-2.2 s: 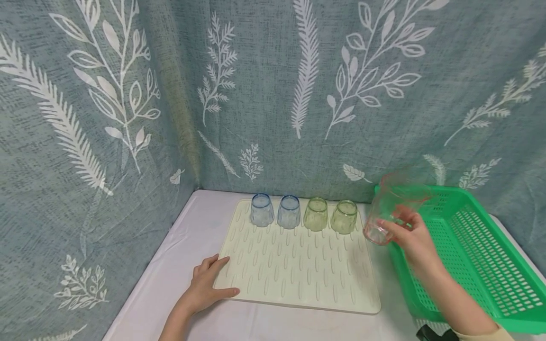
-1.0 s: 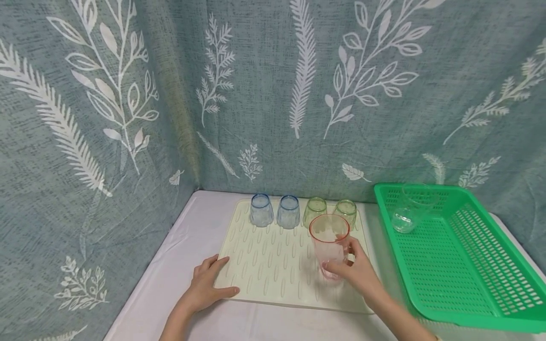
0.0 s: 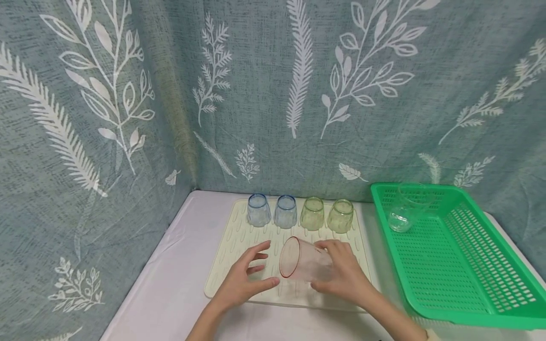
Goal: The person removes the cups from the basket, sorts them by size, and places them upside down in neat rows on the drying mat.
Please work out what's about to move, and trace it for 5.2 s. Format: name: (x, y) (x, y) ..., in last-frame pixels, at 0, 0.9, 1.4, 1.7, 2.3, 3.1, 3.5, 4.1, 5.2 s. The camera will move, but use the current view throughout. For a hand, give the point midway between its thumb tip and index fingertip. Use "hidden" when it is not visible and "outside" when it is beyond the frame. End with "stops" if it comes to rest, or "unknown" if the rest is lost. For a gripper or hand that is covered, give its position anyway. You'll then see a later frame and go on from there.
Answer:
tall pink translucent cup: (307, 261) (306, 270) (305, 265) (301, 262) (297, 261) (291, 249) (282, 243) (260, 239) (250, 242)
left hand: (265, 256) (277, 260) (268, 255) (263, 253) (258, 251) (222, 257) (217, 265) (217, 270) unknown
right hand: (302, 261) (296, 267) (301, 255) (307, 247) (303, 251) (295, 235) (280, 227) (252, 222) (236, 228)

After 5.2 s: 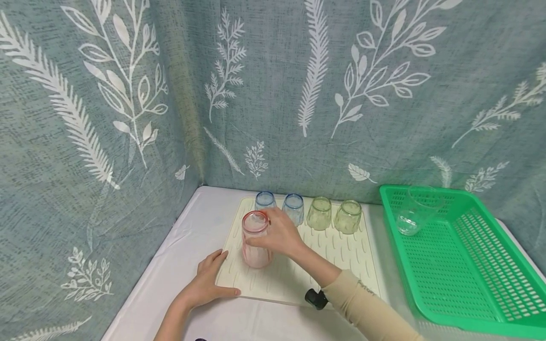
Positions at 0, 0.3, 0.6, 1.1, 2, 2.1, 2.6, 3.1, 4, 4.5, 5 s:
tall clear cup: (417, 212) (417, 212) (417, 212) (417, 212) (417, 212) (417, 212) (417, 212) (417, 212) (418, 209) (424, 193) (420, 186)
right hand: (244, 225) (243, 224) (245, 225) (287, 214) (410, 174) (415, 177) (415, 193) (407, 207) (404, 202) (409, 187) (402, 181)

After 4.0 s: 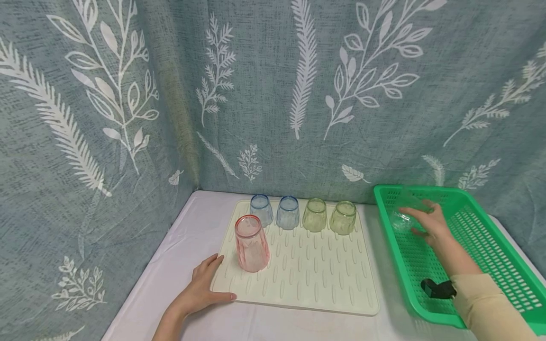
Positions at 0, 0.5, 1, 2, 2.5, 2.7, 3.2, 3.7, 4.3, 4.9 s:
tall clear cup: (410, 208) (415, 192) (411, 186) (351, 225) (337, 247) (337, 248) (330, 254) (314, 265) (305, 276) (308, 266)
right hand: (398, 202) (402, 187) (394, 181) (337, 223) (324, 247) (323, 247) (316, 251) (303, 262) (295, 273) (310, 254)

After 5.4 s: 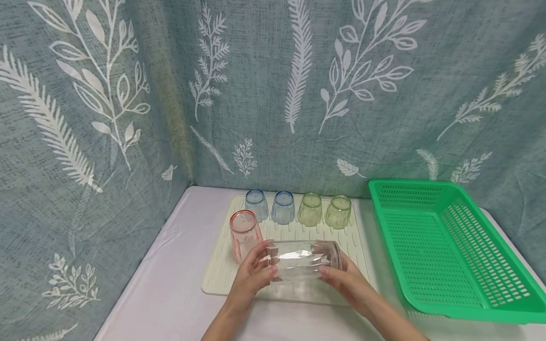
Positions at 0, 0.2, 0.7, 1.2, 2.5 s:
tall clear cup: (303, 260) (302, 260) (302, 259) (305, 243) (296, 243)
left hand: (264, 251) (263, 252) (260, 256) (218, 255) (215, 268)
right hand: (307, 251) (305, 253) (307, 249) (302, 230) (283, 229)

